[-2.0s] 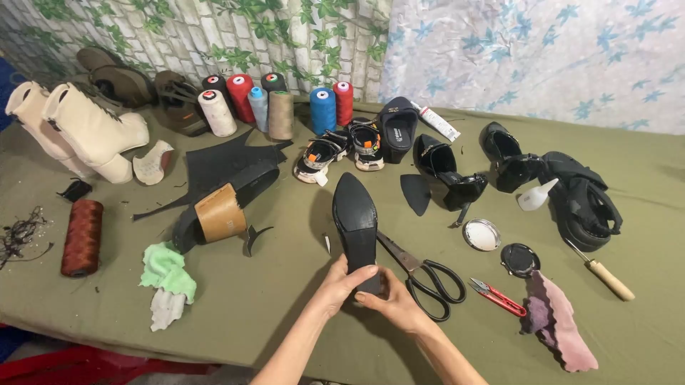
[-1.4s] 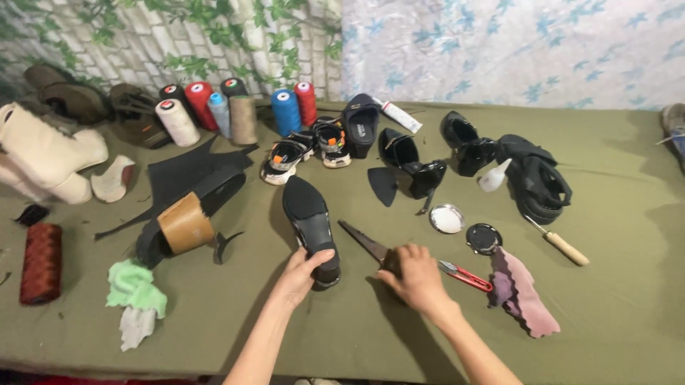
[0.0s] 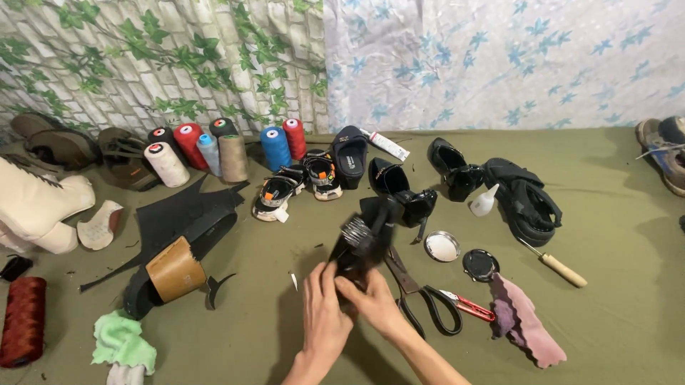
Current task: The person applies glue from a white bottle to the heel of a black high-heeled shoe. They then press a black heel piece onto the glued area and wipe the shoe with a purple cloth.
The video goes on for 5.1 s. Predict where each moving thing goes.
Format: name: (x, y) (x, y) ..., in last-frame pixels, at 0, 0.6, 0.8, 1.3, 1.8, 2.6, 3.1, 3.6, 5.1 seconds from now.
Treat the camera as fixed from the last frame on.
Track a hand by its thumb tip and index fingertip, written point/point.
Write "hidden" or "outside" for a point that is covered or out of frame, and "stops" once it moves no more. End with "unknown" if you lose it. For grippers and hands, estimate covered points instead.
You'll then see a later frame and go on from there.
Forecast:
black patent block-heel mule: (359, 251) (348, 273) (352, 273) (339, 266) (335, 272) (337, 269) (336, 271) (335, 264) (336, 281)
purple cloth: (523, 321) (523, 321) (523, 321) (515, 315) (539, 313) (510, 305) (567, 303) stops
white glue bottle: (483, 203) (483, 203) (483, 203) (483, 203) (483, 203) (483, 203) (483, 203) (487, 204) (374, 323)
small white bottle cap: (495, 188) (495, 188) (495, 188) (495, 188) (495, 188) (495, 188) (495, 188) (498, 190) (300, 264)
left hand: (338, 308)/(332, 265) (346, 296)/(345, 266) (342, 293)/(351, 282) (336, 274)/(347, 277) (333, 278)/(348, 265) (336, 276)/(351, 264) (334, 278)/(347, 264) (333, 276)/(347, 268) (312, 270)/(321, 264)
right hand: (338, 280)/(338, 272) (350, 288)/(344, 273) (352, 292)/(346, 278) (511, 301)/(524, 291) (533, 281)/(526, 276) (495, 269)/(497, 261) (507, 233)/(518, 223) (477, 205)/(488, 209) (373, 335)/(360, 320)

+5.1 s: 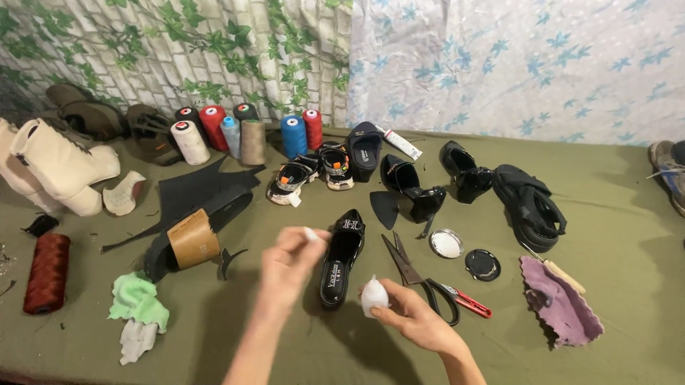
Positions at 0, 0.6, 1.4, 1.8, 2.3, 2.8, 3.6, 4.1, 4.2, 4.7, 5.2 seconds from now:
white glue bottle: (374, 297) (383, 277) (418, 273) (404, 267) (380, 264) (374, 268) (369, 271) (371, 269) (373, 268) (375, 266) (381, 263)
small white bottle cap: (310, 234) (280, 251) (252, 266) stops
left hand: (321, 241)/(329, 237) (257, 269)/(253, 264) (354, 322)/(317, 254) (336, 295)/(322, 257) (328, 286)/(325, 255) stops
right hand: (371, 307)/(361, 294) (383, 286)/(374, 271) (417, 282)/(416, 270) (403, 276)/(401, 265) (381, 274)/(379, 262) (374, 277)/(375, 271) (369, 278)/(369, 270) (370, 278)/(372, 269) (372, 277)/(373, 268) (374, 274)/(375, 267) (378, 271)/(381, 263)

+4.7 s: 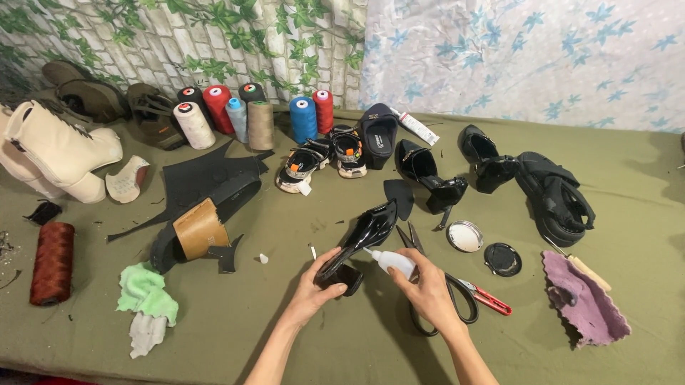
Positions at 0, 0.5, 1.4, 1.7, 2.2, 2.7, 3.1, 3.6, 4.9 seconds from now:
white glue bottle: (395, 263) (400, 260) (407, 252) (417, 241) (426, 223) (422, 216) (420, 214) (421, 218) (419, 227)
right hand: (392, 270)/(393, 262) (396, 266)/(398, 257) (405, 257)/(407, 250) (414, 245)/(417, 239) (423, 227)/(425, 222) (420, 217)/(424, 212) (417, 216)/(422, 210) (419, 221)/(422, 213) (415, 231)/(418, 222)

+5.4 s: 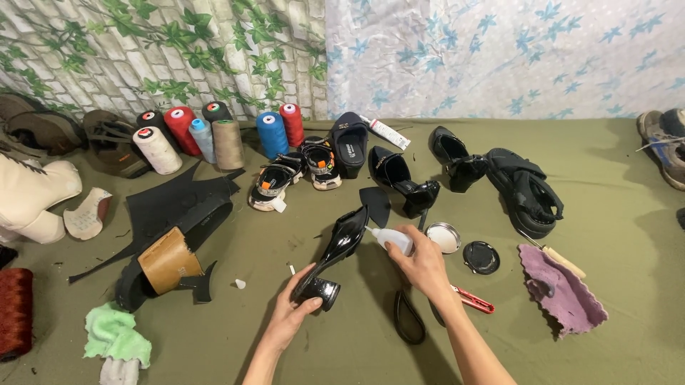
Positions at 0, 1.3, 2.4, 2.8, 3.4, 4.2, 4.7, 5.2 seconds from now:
white glue bottle: (393, 240) (387, 249) (380, 257) (375, 259) (365, 265) (354, 270) (365, 265) (359, 267)
right hand: (389, 245)/(394, 235) (383, 255)/(388, 246) (377, 263)/(380, 255) (372, 266)/(376, 253) (360, 272)/(364, 258) (351, 280)/(350, 265) (362, 273)/(363, 256) (356, 276)/(356, 260)

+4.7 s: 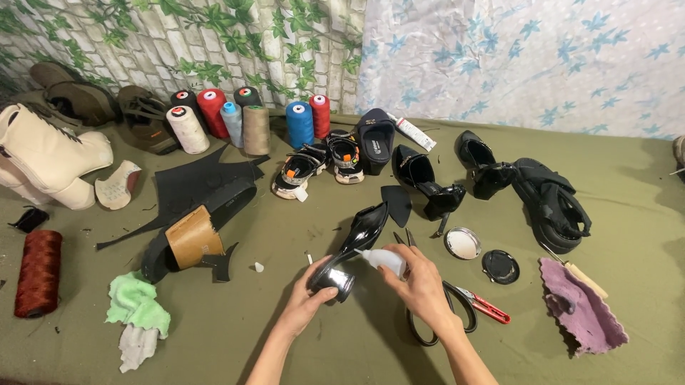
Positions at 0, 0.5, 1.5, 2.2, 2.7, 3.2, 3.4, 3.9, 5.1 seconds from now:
white glue bottle: (385, 261) (379, 263) (383, 261) (378, 262) (385, 259) (393, 255) (391, 256) (394, 254) (410, 242)
right hand: (382, 269)/(384, 252) (376, 271)/(377, 255) (380, 268)/(383, 253) (373, 267)/(377, 258) (380, 264)/(385, 252) (390, 259)/(395, 248) (385, 260)/(391, 251) (388, 258)/(396, 246) (405, 244)/(411, 239)

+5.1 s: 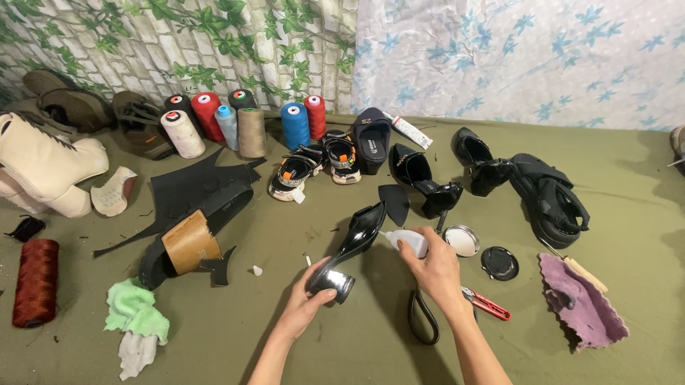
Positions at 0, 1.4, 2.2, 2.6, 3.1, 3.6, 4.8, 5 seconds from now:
white glue bottle: (408, 242) (415, 218) (412, 214) (412, 218) (410, 227) (407, 235) (398, 248) (396, 251)
right hand: (402, 243)/(409, 238) (409, 218)/(416, 214) (406, 213)/(415, 207) (406, 218)/(415, 212) (404, 228)/(413, 220) (401, 236)/(411, 231) (389, 251)/(401, 243) (387, 253)/(399, 246)

